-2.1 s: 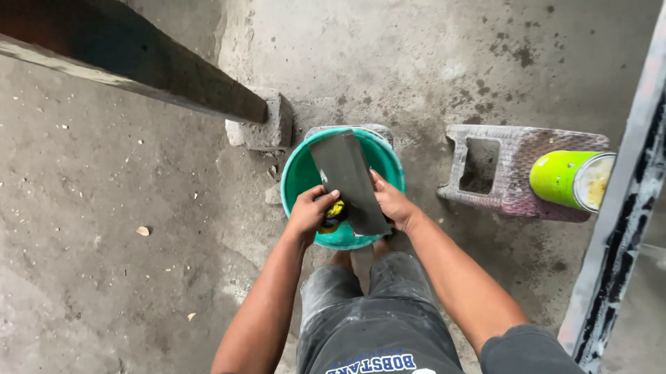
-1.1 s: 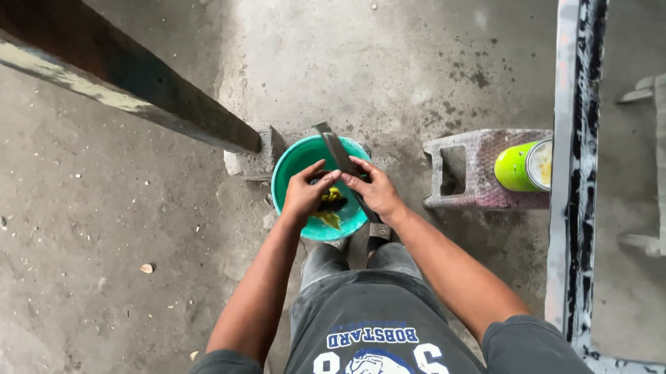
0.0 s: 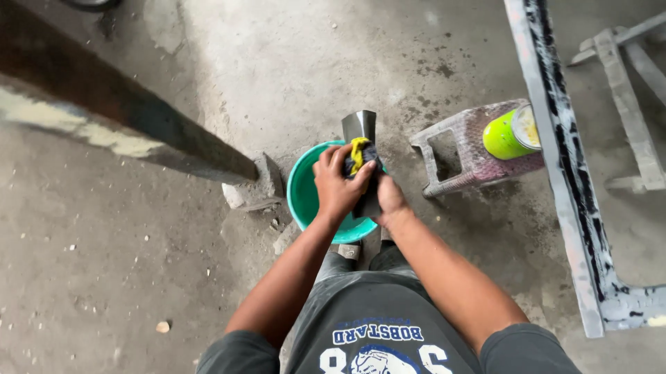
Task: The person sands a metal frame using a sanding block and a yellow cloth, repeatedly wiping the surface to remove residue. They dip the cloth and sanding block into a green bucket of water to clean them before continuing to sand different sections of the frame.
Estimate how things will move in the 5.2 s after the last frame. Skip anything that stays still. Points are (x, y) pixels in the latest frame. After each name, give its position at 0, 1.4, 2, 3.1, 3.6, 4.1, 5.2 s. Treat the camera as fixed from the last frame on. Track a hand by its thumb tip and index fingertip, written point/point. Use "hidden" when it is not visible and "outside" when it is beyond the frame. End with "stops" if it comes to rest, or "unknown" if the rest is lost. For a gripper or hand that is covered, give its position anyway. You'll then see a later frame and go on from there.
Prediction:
sanding block with sandpaper: (362, 140) (600, 208) (607, 229) (548, 162) (602, 257) (604, 264) (572, 238)
yellow and black cloth: (361, 158) (585, 182) (578, 201) (556, 102) (559, 128) (580, 212) (575, 215)
left hand: (372, 166)/(351, 149) (597, 180)/(585, 177) (569, 211)/(580, 208) (557, 109)/(561, 99) (560, 137)/(563, 127) (576, 222)/(585, 211) (567, 224)/(579, 213)
right hand: (371, 163)/(350, 162) (608, 211)/(605, 198) (591, 247)/(613, 232) (543, 184)/(556, 164) (571, 258)/(598, 255) (578, 270)/(606, 272) (550, 248)/(572, 245)

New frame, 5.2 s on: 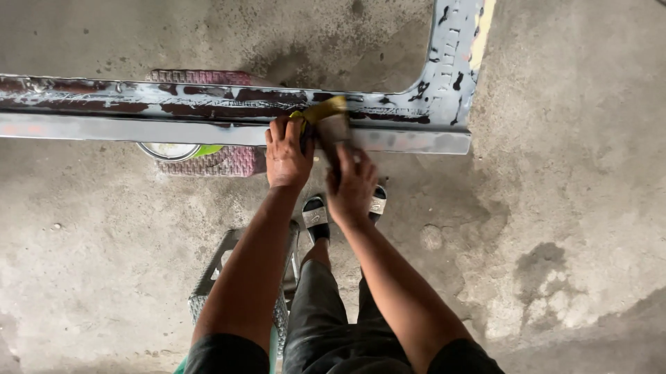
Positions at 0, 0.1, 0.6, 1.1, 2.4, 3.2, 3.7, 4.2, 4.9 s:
sanding block with sandpaper: (333, 133) (340, 131) (347, 131) (444, 132) (454, 138) (389, 129) (460, 133) (455, 136) (474, 135)
yellow and black cloth: (300, 124) (302, 123) (300, 123) (300, 122) (302, 124) (301, 125) (302, 123) (302, 124) (344, 128)
left hand: (311, 138)/(298, 118) (309, 139)/(299, 117) (311, 136)/(299, 117) (310, 138)/(299, 116) (311, 140)/(299, 116) (313, 140)/(298, 118) (312, 140)/(300, 115) (310, 140)/(298, 116) (354, 145)/(339, 129)
right hand: (340, 165)/(341, 140) (339, 169)/(350, 142) (342, 170)/(354, 143) (420, 159)/(448, 139) (425, 164)/(455, 144) (374, 162)/(386, 139) (434, 160)/(464, 141) (435, 163)/(462, 144) (453, 163)/(481, 144)

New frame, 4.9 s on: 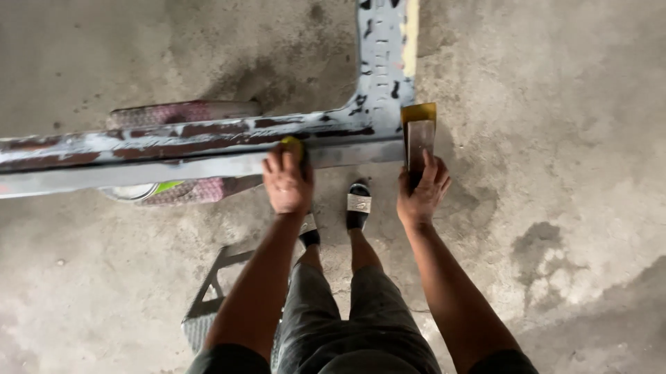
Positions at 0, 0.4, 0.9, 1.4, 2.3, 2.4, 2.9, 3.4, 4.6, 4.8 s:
sanding block with sandpaper: (419, 142) (406, 144) (326, 146) (308, 139) (392, 51) (407, 12) outside (418, 39) outside outside
yellow and black cloth: (295, 149) (345, 146) (225, 158) (283, 144) (323, 138) (336, 131) (387, 73) (390, 65) outside outside
left hand: (307, 164)/(290, 150) (340, 168)/(345, 149) (237, 177)/(221, 161) (295, 159)/(279, 138) (330, 157)/(318, 132) (348, 151)/(336, 127) (398, 81)/(384, 60) (399, 82)/(383, 57) outside outside
right hand: (403, 172)/(426, 151) (388, 173)/(411, 151) (338, 182)/(338, 159) (317, 175)/(318, 148) (404, 93)/(402, 60) (412, 59)/(416, 17) (425, 25)/outside (442, 73)/(433, 40) outside outside

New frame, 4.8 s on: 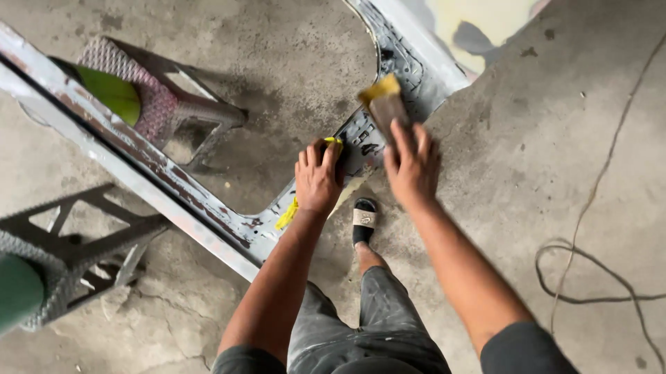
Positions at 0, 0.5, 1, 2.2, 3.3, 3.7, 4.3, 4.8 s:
sanding block with sandpaper: (389, 112) (390, 155) (388, 133) (423, 87) (382, 29) (419, 87) (460, 68) (413, 62)
yellow and black cloth: (333, 148) (325, 165) (324, 164) (325, 163) (325, 167) (349, 147) (394, 27) (343, 144)
left hand: (343, 164)/(336, 143) (334, 183)/(327, 162) (335, 183)/(326, 163) (333, 181)/(324, 163) (337, 185)/(326, 166) (360, 164)/(350, 143) (396, 48)/(388, 17) (368, 165)/(366, 150)
right hand: (388, 149)/(395, 121) (392, 188)/(397, 162) (388, 171)/(395, 143) (425, 125)/(430, 93) (391, 72)/(390, 34) (421, 124)/(425, 91) (449, 109)/(468, 74) (425, 104)/(423, 68)

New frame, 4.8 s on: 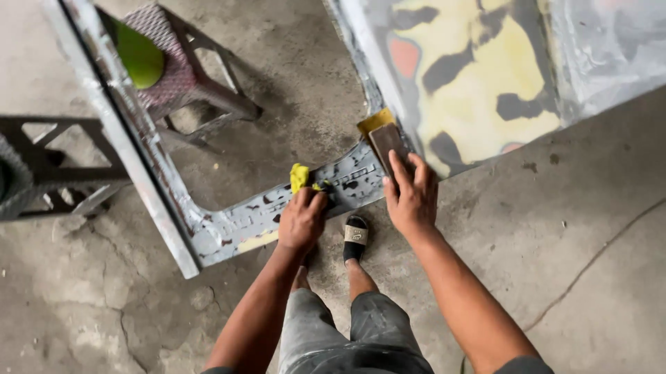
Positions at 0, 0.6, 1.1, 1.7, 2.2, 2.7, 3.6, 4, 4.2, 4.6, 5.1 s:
sanding block with sandpaper: (387, 145) (359, 152) (353, 141) (340, 154) (328, 155) (303, 169) (322, 216) (317, 167) (342, 199) (280, 173) (274, 201)
yellow and black cloth: (307, 184) (279, 210) (282, 209) (283, 208) (282, 206) (262, 217) (262, 215) (266, 216) (264, 214) (250, 220) (249, 222)
left hand: (321, 211)/(324, 198) (309, 227)/(305, 215) (312, 223)/(306, 212) (314, 223)/(306, 212) (313, 225)/(306, 211) (279, 230)/(268, 222) (279, 231)/(268, 219) (302, 227)/(288, 215) (290, 228)/(279, 218) (270, 235)/(255, 223) (270, 236)/(254, 224)
right hand: (385, 183)/(392, 154) (359, 179)/(364, 151) (358, 181)/(357, 153) (350, 190)/(344, 163) (338, 186)/(330, 160) (316, 202)/(305, 177) (335, 241)/(324, 217) (328, 201)/(320, 174) (354, 229)/(346, 205) (302, 203)/(286, 180) (295, 228)/(278, 208)

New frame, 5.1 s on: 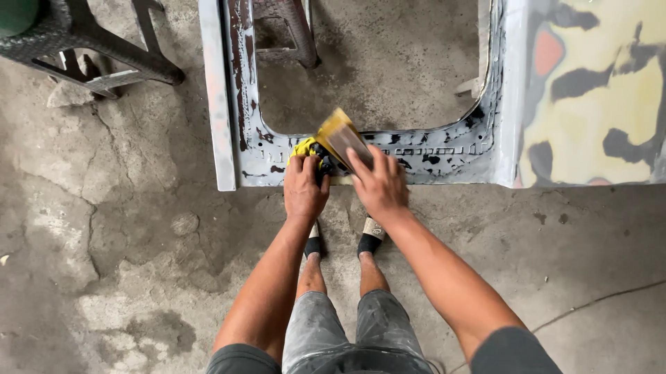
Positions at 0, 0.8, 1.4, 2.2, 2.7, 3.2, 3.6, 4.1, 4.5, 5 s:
sanding block with sandpaper: (347, 143) (380, 155) (400, 166) (456, 150) (324, 143) (319, 144) (347, 159) (343, 153) (272, 123) (297, 133)
yellow and black cloth: (315, 154) (317, 153) (343, 156) (394, 154) (378, 161) (380, 145) (394, 149) (391, 141) stops
left hand: (325, 177)/(316, 158) (326, 177)/(318, 157) (365, 182)/(359, 167) (395, 172)/(385, 147) (337, 169)/(323, 151) (344, 174)/(299, 147) (354, 191)/(339, 162) (347, 186)/(331, 158) (296, 152)/(270, 128) (312, 164)/(297, 139)
right hand: (354, 178)/(350, 151) (381, 189)/(390, 161) (401, 197)/(411, 171) (436, 182)/(464, 156) (330, 185)/(342, 155) (358, 176)/(361, 148) (400, 156)/(399, 136) (392, 148)/(397, 132) stops

